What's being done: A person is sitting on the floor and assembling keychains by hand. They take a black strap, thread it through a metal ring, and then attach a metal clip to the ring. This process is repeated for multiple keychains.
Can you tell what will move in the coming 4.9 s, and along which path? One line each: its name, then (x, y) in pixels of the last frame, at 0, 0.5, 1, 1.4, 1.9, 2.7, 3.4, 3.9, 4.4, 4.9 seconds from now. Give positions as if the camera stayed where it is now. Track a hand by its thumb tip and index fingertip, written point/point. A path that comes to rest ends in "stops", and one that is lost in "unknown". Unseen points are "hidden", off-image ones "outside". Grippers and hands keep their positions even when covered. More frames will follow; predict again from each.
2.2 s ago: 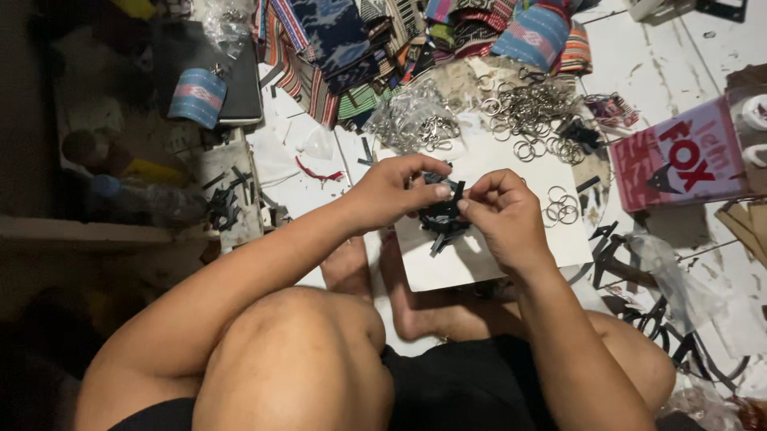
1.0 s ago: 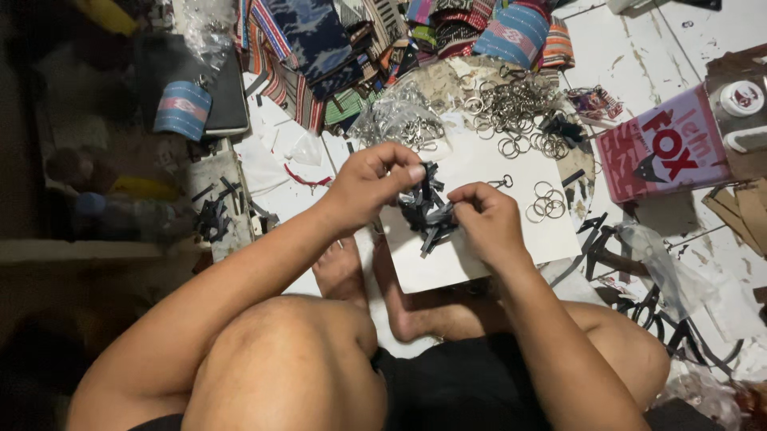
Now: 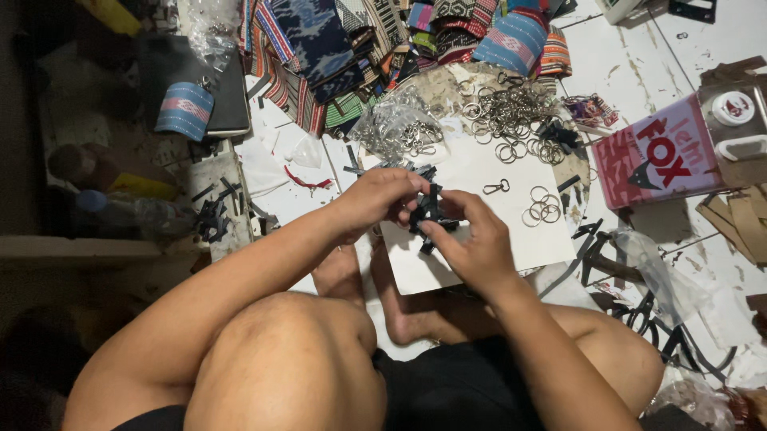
short black strap: (433, 198) (467, 189) (441, 198) (439, 197) (432, 194) (434, 196) (436, 197) (433, 203) stops
left hand: (419, 182)/(427, 189) (425, 196)/(437, 185) (419, 182)/(428, 175) (420, 181)/(429, 178) (418, 176)/(436, 186) (427, 198)/(434, 187) (428, 196)/(425, 187) (426, 196)/(424, 188) (427, 197)/(427, 185) (426, 202)/(434, 193)
right hand: (427, 223)/(444, 193) (472, 200)/(477, 194) (451, 208)/(456, 196) (450, 208)/(453, 197) (441, 205)/(444, 195) (432, 200)/(438, 192) (444, 205)/(444, 194) (439, 210)/(445, 212) stops

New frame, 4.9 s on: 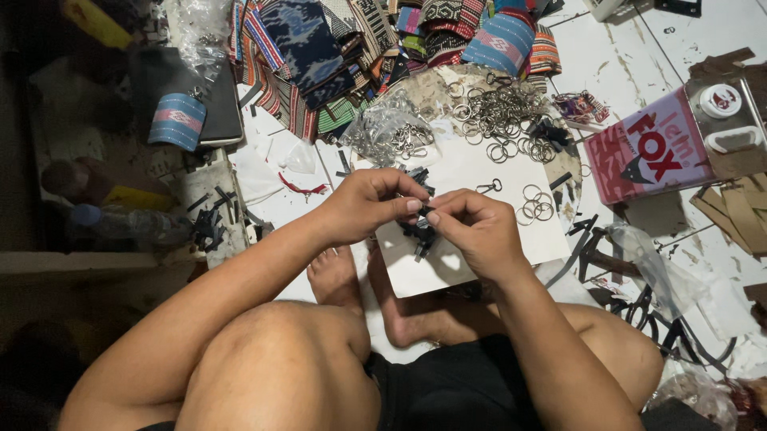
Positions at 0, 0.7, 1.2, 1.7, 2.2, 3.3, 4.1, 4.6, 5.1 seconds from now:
short black strap: (425, 210) (427, 215) (404, 182) (396, 171) (401, 172) (408, 171) (413, 173) stops
metal key ring: hidden hidden hidden (485, 165) (469, 167) (436, 182) (430, 181) (409, 185) (404, 187)
left hand: (417, 205)/(425, 195) (419, 215)/(423, 201) (397, 183)/(394, 171) (389, 174)/(388, 161) (393, 175)/(391, 162) (401, 176)/(402, 162) (409, 182)/(402, 166) (407, 183)/(401, 169) (406, 184)/(407, 163)
right hand: (430, 215)/(436, 217) (431, 220)/(437, 220) (475, 179)/(481, 169) (469, 164)/(475, 160) (466, 172)/(473, 161) (440, 189)/(445, 171) (440, 186)/(448, 173) (406, 206)/(398, 193) (400, 208)/(393, 202)

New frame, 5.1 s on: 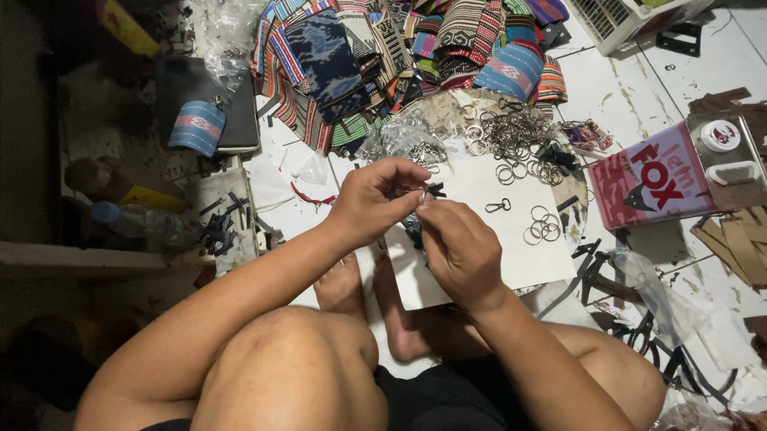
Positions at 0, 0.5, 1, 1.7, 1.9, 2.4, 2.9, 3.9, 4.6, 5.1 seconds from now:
short black strap: (435, 189) (435, 192) (438, 198) (438, 201) (439, 201) (434, 211) (441, 212) (436, 215) (437, 221) (427, 220)
silver swivel clip: hidden hidden hidden hidden hidden (429, 224) (437, 209) hidden (434, 212) (422, 213)
metal key ring: (424, 198) (423, 202) (427, 205) (427, 208) (428, 209) (407, 208) (434, 198) hidden hidden (411, 205)
left hand: (424, 195)/(426, 176) (428, 200)/(425, 176) (432, 206)/(428, 182) (432, 209)/(430, 184) (434, 209)/(431, 185) (430, 215)/(434, 192) (429, 196)/(431, 194) (431, 204)/(425, 205) (433, 226)/(431, 226) (416, 208)/(423, 176)
right hand: (421, 216)/(415, 210) (451, 210)/(460, 193) (446, 205)/(453, 203) (446, 205)/(455, 206) (447, 205)/(457, 206) (439, 216)/(436, 207) (444, 217)/(441, 221) (437, 225)/(436, 224) (433, 227)/(430, 235) (429, 229)/(428, 238)

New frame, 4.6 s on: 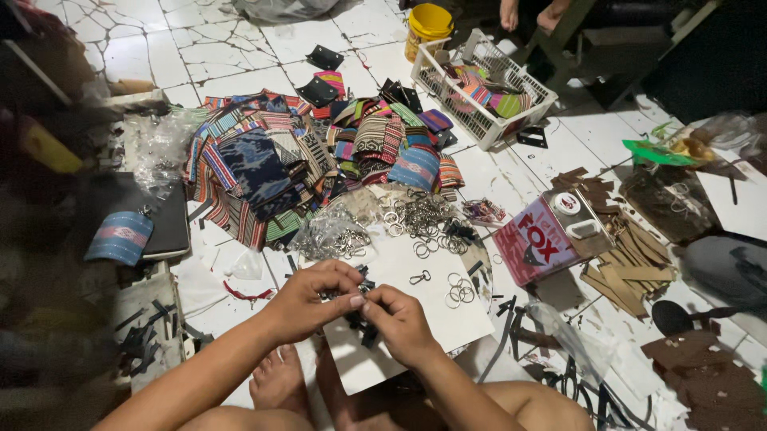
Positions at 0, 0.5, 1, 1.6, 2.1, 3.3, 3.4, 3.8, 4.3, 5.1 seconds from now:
short black strap: (364, 297) (356, 298) (357, 319) hidden hidden hidden hidden hidden hidden hidden
left hand: (360, 302)/(358, 302) (345, 288)/(348, 259) (349, 311)/(357, 279) (339, 301)/(338, 274) (338, 291)/(336, 270) (53, 300)/(98, 256) (55, 292)/(96, 248) (175, 215)/(151, 186) (222, 369)/(205, 362) (261, 348)/(223, 330)
right hand: (362, 303)/(361, 311) (359, 306)/(359, 314) (362, 325)/(363, 332) (479, 369)/(477, 370) (430, 392)/(439, 399) (432, 383)/(446, 384) (431, 384)/(445, 384) (433, 389)/(450, 395) (515, 342)/(513, 342) (502, 267)/(508, 262)

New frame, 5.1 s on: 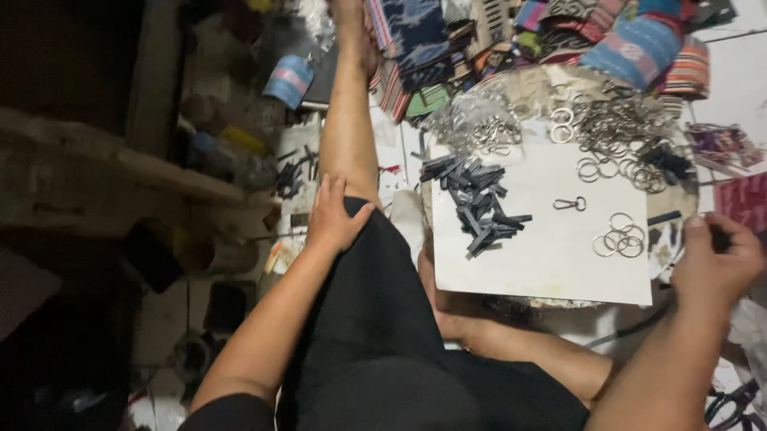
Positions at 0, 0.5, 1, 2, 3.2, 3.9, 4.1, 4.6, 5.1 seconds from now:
left hand: (370, 206)/(344, 179) (397, 219)/(397, 207) (375, 232)/(373, 217) (428, 172)/(434, 155) (496, 261)/(502, 252) (500, 263)/(515, 229) (499, 264)/(515, 228) (500, 260)/(507, 235) (495, 268)/(516, 250)

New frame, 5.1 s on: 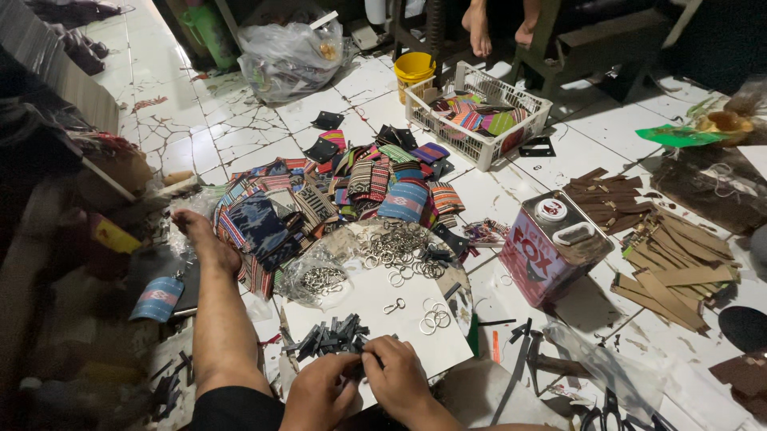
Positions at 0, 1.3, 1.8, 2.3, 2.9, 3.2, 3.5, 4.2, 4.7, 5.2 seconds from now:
short black strap: hidden hidden (381, 334) (387, 321) (368, 345) (365, 345) (384, 324) (397, 315) (392, 324) (390, 330)
silver swivel clip: hidden hidden hidden hidden hidden hidden hidden (330, 287) (361, 318) (384, 329)
left hand: (350, 384)/(359, 360) (363, 374)/(358, 377) (371, 366)/(360, 348) (355, 374)/(346, 355) (349, 357)/(342, 340) (364, 351)/(357, 334) (335, 304)/(340, 289) (328, 281)/(329, 277) (363, 315)/(364, 306) (378, 326)/(378, 320)
right hand: (368, 356)/(367, 353) (373, 348)/(373, 346) (382, 340)/(383, 338) (388, 333)/(394, 321) (372, 347)/(370, 344) (373, 351)/(367, 345) (394, 328)/(390, 322) (406, 318)/(404, 313) (399, 330)/(398, 317) (394, 336)/(393, 323)

